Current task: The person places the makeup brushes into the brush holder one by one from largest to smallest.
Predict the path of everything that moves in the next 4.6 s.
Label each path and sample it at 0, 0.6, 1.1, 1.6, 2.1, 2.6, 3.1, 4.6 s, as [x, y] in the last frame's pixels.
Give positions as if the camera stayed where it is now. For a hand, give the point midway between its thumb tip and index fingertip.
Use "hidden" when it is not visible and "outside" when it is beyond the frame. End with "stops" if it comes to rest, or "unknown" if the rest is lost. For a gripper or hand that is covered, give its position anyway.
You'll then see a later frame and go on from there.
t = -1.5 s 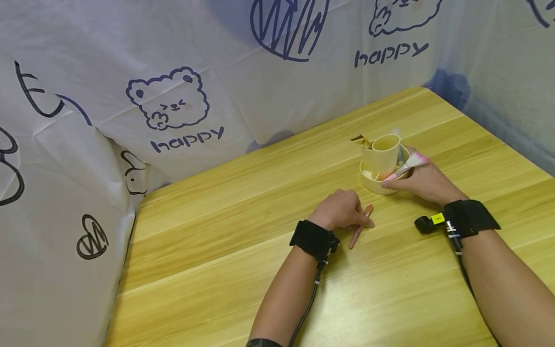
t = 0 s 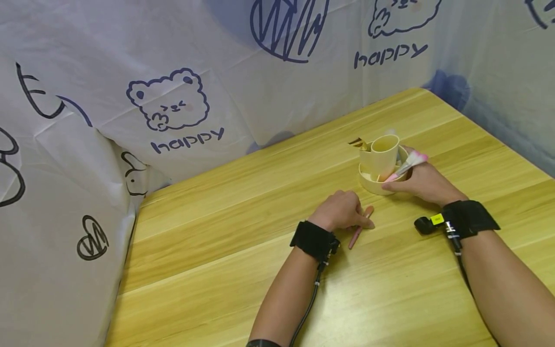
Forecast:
small pink makeup brush: [361, 227] [360, 228] [360, 227] [360, 225] [357, 223] [356, 215] [351, 204] [358, 169]
left hand: [358, 227] [359, 226] [358, 226] [356, 225] [352, 220] [350, 216] [346, 207] [364, 167]

